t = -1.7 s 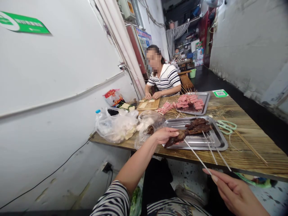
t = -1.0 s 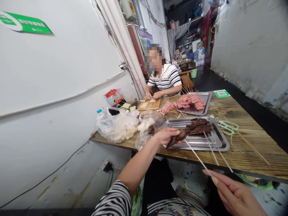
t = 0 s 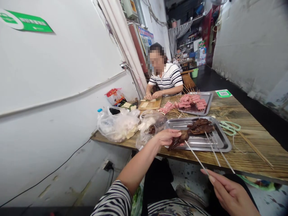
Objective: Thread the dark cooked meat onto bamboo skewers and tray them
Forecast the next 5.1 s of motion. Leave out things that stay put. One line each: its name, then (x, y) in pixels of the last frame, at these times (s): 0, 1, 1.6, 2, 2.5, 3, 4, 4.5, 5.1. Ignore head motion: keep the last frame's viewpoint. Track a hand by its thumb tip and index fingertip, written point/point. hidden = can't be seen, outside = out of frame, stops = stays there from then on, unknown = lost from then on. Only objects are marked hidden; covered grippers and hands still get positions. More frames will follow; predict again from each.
dark cooked meat piece: (180, 139) (184, 142) (184, 141) (188, 143) (185, 145) (182, 142) stops
bamboo skewer: (200, 162) (200, 164) (199, 162) (199, 161) (191, 153) (189, 150) stops
left hand: (183, 135)/(185, 135) (186, 138)/(188, 138) (184, 137)/(186, 139) (188, 140)/(189, 142) (186, 142)/(186, 143) (167, 138)/(169, 137) (160, 124)/(158, 121) (163, 119)/(160, 119) (163, 122)/(161, 121)
right hand: (209, 177)/(198, 172) (204, 169)/(196, 164) (204, 174)/(197, 166) (203, 169)/(197, 161) (191, 154)/(187, 153) (190, 156)/(187, 154) (189, 155)/(188, 153) (190, 156)/(187, 154) (192, 157)/(189, 154)

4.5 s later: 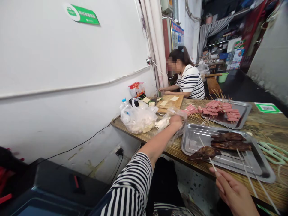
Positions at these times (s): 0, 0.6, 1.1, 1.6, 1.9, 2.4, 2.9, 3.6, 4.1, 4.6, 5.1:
dark cooked meat piece: (205, 154) (207, 154) (203, 154) (213, 157) (212, 159) (213, 161) (213, 159) (207, 158) (209, 158) (206, 157) (209, 157)
bamboo skewer: (213, 164) (215, 166) (211, 165) (222, 175) (223, 177) (224, 179) (223, 176) (215, 170) (218, 171) (215, 169) (218, 171)
dark cooked meat piece: hidden hidden (170, 126) (196, 139) (197, 145) stops
left hand: (183, 122)/(179, 122) (183, 125)/(180, 124) (169, 128)/(170, 124) (193, 146)/(195, 134) (194, 150)/(195, 138) (194, 141)/(196, 142) (176, 131)/(177, 131) (178, 125)/(177, 124) unknown
right hand: (215, 171)/(209, 167) (218, 174)/(211, 169) (215, 172)/(207, 167) (222, 175)/(213, 169) (223, 176)/(215, 171) (224, 179)/(216, 174) (224, 178)/(216, 173) (217, 176)/(211, 172) (220, 177)/(213, 172) (216, 175)/(210, 171) (221, 176)/(213, 170)

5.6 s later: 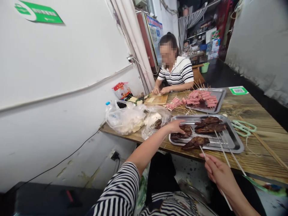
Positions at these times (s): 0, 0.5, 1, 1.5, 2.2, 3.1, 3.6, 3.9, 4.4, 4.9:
left hand: (185, 134)/(186, 122) (185, 130)/(183, 126) (182, 124)/(180, 122) (183, 122)/(184, 124) (182, 123)/(184, 123) (184, 125)/(186, 124) (187, 128)/(190, 126) (188, 127)/(190, 126) (189, 127)/(192, 126) (190, 129)/(189, 128)

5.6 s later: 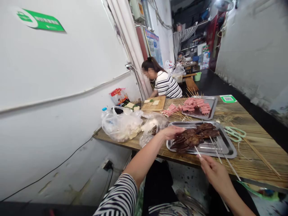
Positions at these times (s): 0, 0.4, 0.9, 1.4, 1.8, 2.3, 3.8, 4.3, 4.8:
dark cooked meat piece: (190, 143) (200, 133) (204, 134) stops
bamboo skewer: (200, 157) (209, 146) (204, 148) (202, 146) stops
dark cooked meat piece: hidden (183, 139) (182, 138) (179, 137) (176, 139) stops
dark cooked meat piece: (184, 136) (195, 127) stops
bamboo skewer: hidden hidden hidden hidden hidden hidden hidden (117, 150) (180, 158)
left hand: (186, 130)/(185, 132) (187, 145)/(180, 143) (184, 143)/(181, 140) (183, 141)/(179, 138) (164, 158)/(164, 155) (104, 164)/(104, 160) (122, 159)/(121, 156) (118, 147)/(137, 149) (184, 156)/(197, 158)
right hand: (200, 157)/(196, 156) (206, 136)/(201, 137) (199, 142)/(202, 143) (207, 144)/(209, 142) (175, 156)/(175, 157) (147, 140)/(146, 141) unknown

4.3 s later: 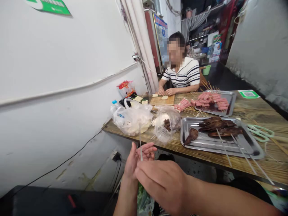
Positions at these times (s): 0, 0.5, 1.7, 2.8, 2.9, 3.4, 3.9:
dark cooked meat piece: (192, 136) (192, 136) (195, 134) (194, 135) (194, 135) (195, 136) (197, 137)
bamboo skewer: (141, 147) (202, 157) (216, 159) (220, 162) (220, 162) (221, 163) (223, 165)
left hand: (135, 142)/(153, 145) (215, 156)/(226, 159) (198, 133)/(199, 132) (195, 132)/(199, 134) (196, 132)/(199, 134) (196, 133)/(200, 134) (199, 135)/(202, 136)
right hand: (146, 184)/(127, 174) (228, 197)/(214, 176) (230, 180)/(219, 168) (238, 190)/(226, 175) (239, 189)/(227, 176) (239, 190)/(227, 175) (241, 188)/(226, 175)

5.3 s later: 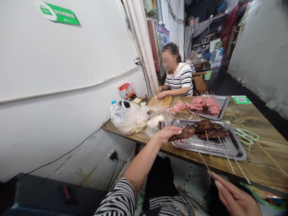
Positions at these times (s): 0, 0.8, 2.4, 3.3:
left hand: (184, 133)/(189, 132) (185, 134)/(189, 131) (180, 136)/(185, 135) (163, 124)/(164, 121)

